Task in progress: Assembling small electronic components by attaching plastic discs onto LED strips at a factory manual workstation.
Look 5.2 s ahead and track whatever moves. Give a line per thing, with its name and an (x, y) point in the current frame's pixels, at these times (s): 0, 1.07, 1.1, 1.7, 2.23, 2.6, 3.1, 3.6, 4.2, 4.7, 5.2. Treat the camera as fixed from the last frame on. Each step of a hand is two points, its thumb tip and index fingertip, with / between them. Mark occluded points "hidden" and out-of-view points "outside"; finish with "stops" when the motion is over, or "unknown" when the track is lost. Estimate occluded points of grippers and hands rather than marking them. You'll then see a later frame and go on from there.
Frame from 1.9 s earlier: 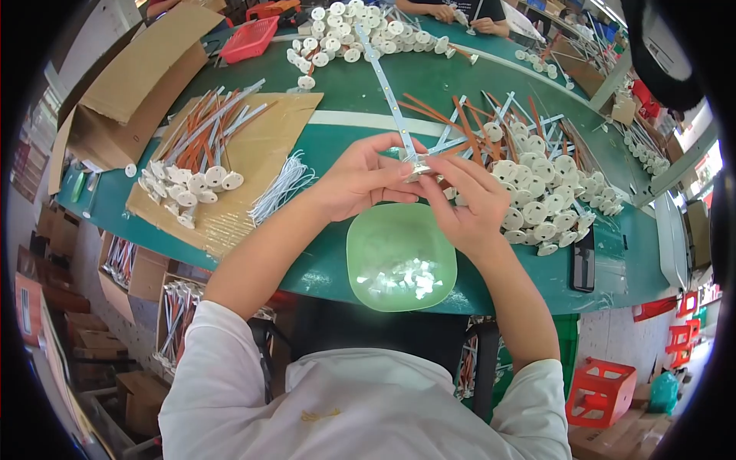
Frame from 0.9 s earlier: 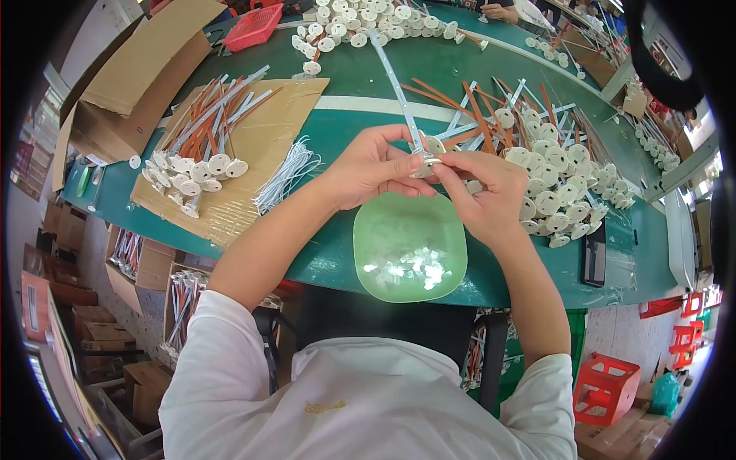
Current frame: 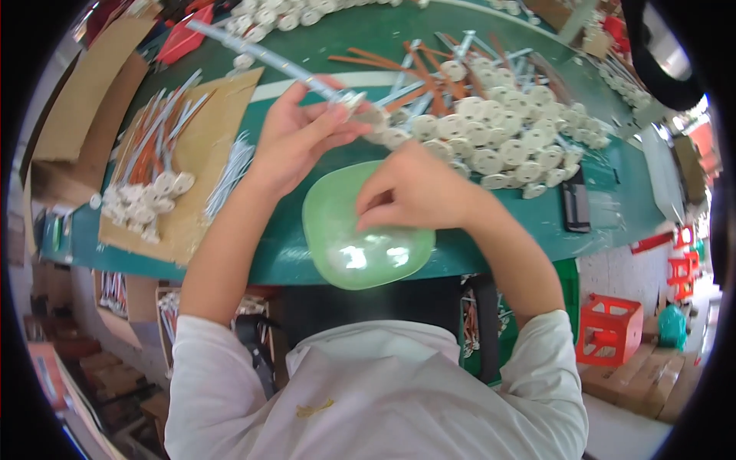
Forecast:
LED strip with white disc base: (287, 67) (270, 73) (268, 75) (268, 106) (261, 109) (268, 105) (277, 124) (267, 131) (269, 121) (257, 129) (266, 132)
left hand: (338, 107)/(335, 85) (332, 103)/(338, 77) (328, 103)/(336, 76) (337, 116)/(349, 81) (337, 114)/(354, 83) (338, 112)/(356, 82) (343, 127)/(363, 88) (351, 134)/(363, 95) (345, 131)/(357, 96) (352, 134)/(355, 104) (352, 131)/(354, 108)
right hand: (369, 222)/(369, 213) (369, 196)/(362, 185) (369, 197)/(363, 185) (377, 138)/(373, 125) (367, 170)/(371, 164) (370, 208)/(377, 204) (386, 132)/(377, 118) (382, 140)/(375, 126) stops

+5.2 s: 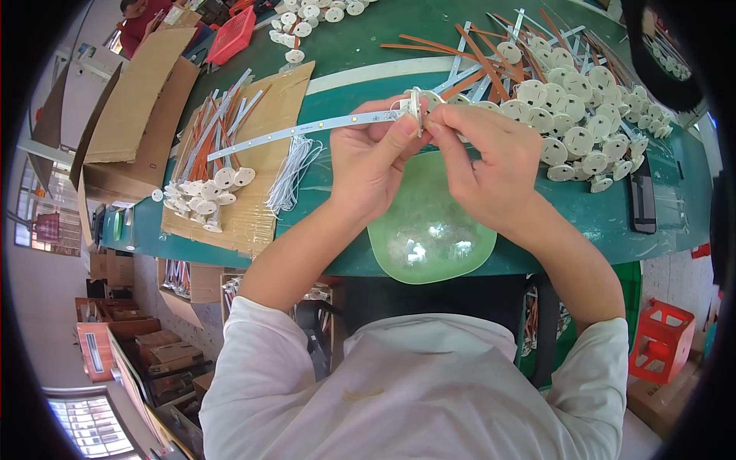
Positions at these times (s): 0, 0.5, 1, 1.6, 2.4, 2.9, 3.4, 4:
LED strip with white disc base: (319, 125) (319, 117) (213, 59) hidden hidden hidden hidden hidden
LED strip with white disc base: hidden hidden hidden hidden (472, 88) (463, 87) (233, 100) (355, 54)
left hand: (407, 121)/(408, 97) (399, 109)/(403, 89) (312, 89)/(314, 85) (177, 181)/(165, 188) (217, 125)/(196, 127) (420, 123)/(447, 100) (304, 155)/(335, 129) (390, 134)/(412, 113)
right hand: (438, 124)/(435, 116) (434, 117)/(434, 110) (434, 117)/(431, 107) (430, 129)/(434, 130) (424, 138)/(416, 134) (430, 165)/(423, 161) (424, 182)/(422, 163) (426, 137)/(418, 121)

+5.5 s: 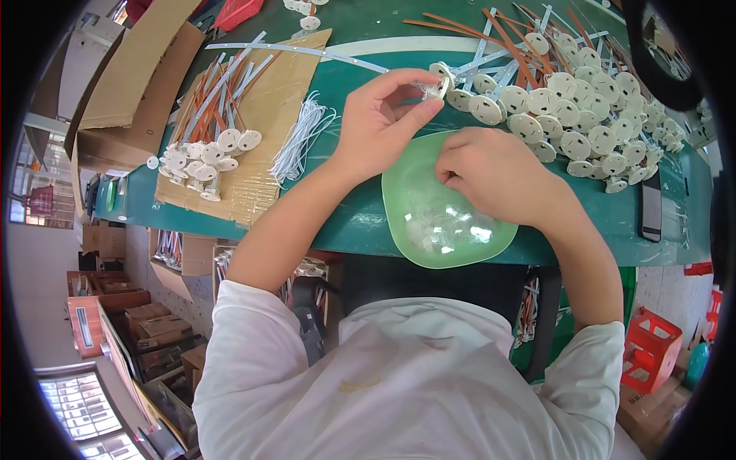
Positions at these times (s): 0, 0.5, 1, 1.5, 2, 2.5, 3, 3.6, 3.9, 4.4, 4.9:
LED strip with white disc base: (339, 59) (345, 59) (339, 59) (336, 57) (338, 62) (338, 60) (351, 64) (351, 82) (362, 70) (331, 93) (326, 96)
left hand: (436, 108)/(439, 80) (435, 111)/(438, 84) (431, 107)/(432, 77) (432, 109)/(435, 80) (429, 106)/(430, 77) (434, 106)/(433, 79) (416, 90)/(418, 60) (434, 119)/(428, 76) (424, 114)/(427, 77) (432, 124)/(426, 78) (432, 131)/(426, 95)
right hand: (459, 183)/(452, 172) (457, 218)/(442, 207) (452, 185)/(451, 180) (454, 180)/(443, 171) (451, 177)/(439, 162) (452, 208)/(448, 196) (449, 135)/(448, 129) (458, 115)/(452, 99) (457, 124)/(445, 108) (459, 113)/(455, 101) (458, 110)/(452, 100)

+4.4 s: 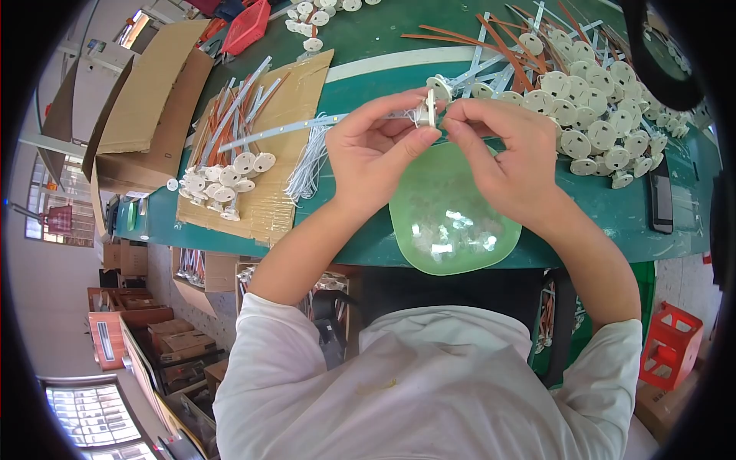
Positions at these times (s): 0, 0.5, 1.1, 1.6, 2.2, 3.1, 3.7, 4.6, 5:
LED strip with white disc base: (328, 121) (326, 125) (319, 125) (311, 128) (324, 112) (171, 136) hidden hidden hidden
left hand: (430, 137)/(420, 94) (432, 144)/(423, 111) (431, 141)/(426, 110) (437, 155)/(435, 124) (430, 149)/(427, 116) (183, 182)/(188, 156) (186, 181)/(197, 147) (553, 96)/(542, 81) (520, 44)/(522, 43)
right hand: (455, 124)/(450, 114) (455, 122)/(448, 113) (455, 132)/(452, 126) (463, 137)/(458, 136) (454, 137)/(452, 131) (459, 115)/(464, 118) (438, 142)/(441, 136) (433, 161)/(436, 154) (463, 123)/(479, 118)

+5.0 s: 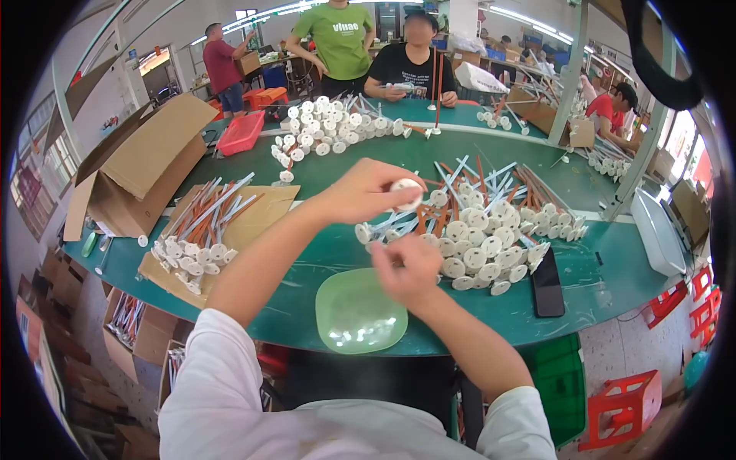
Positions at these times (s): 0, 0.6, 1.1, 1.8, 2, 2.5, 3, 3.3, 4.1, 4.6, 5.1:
LED strip with white disc base: (406, 193) (342, 198) (336, 216) (315, 210) (308, 209) (318, 222) (327, 223) (315, 204) (298, 226) (296, 226) (296, 232)
left hand: (413, 202)/(419, 200) (343, 257)/(361, 240) (348, 269)/(365, 248) (349, 248)/(360, 229) (353, 253)/(363, 231) (352, 266)/(365, 232) (343, 270)/(361, 239) (352, 257)/(360, 229) (350, 253)/(359, 233) stops
right hand: (370, 255)/(380, 252) (366, 259)/(357, 247) (367, 269)/(357, 256) (357, 320)/(349, 305) (364, 331)/(358, 326) (364, 257)/(370, 245) (360, 268)/(361, 258) (361, 268)/(365, 255) (356, 289)/(356, 286) (361, 282)/(354, 276) (364, 260)/(363, 252)

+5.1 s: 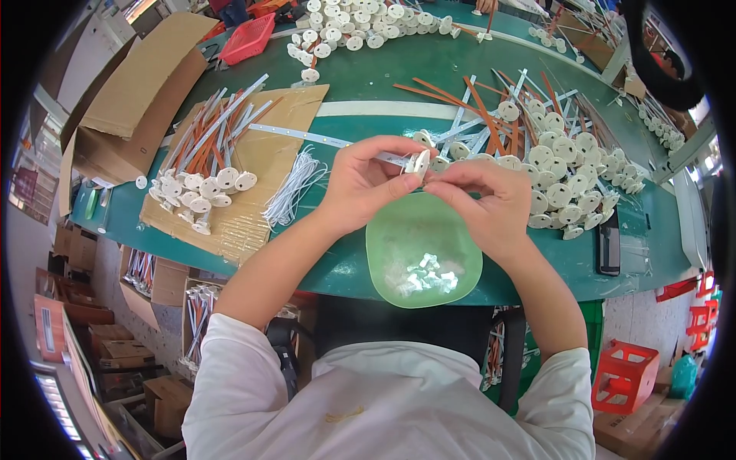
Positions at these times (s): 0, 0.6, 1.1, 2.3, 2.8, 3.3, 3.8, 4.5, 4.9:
left hand: (416, 180)/(425, 146) (416, 180)/(425, 146) (412, 180)/(422, 149) (416, 185)/(423, 151) (415, 174)/(423, 142) (191, 137)/(194, 125) (166, 168)/(161, 152) (161, 151)/(151, 147) (474, 164)/(497, 146)
right hand: (437, 184)/(437, 173) (437, 180)/(441, 169) (430, 189)/(428, 177) (435, 183)/(436, 180) (432, 178)/(434, 171) (440, 168)/(437, 161) (421, 183)/(422, 173) (404, 202)/(418, 204) (406, 218)/(415, 216)

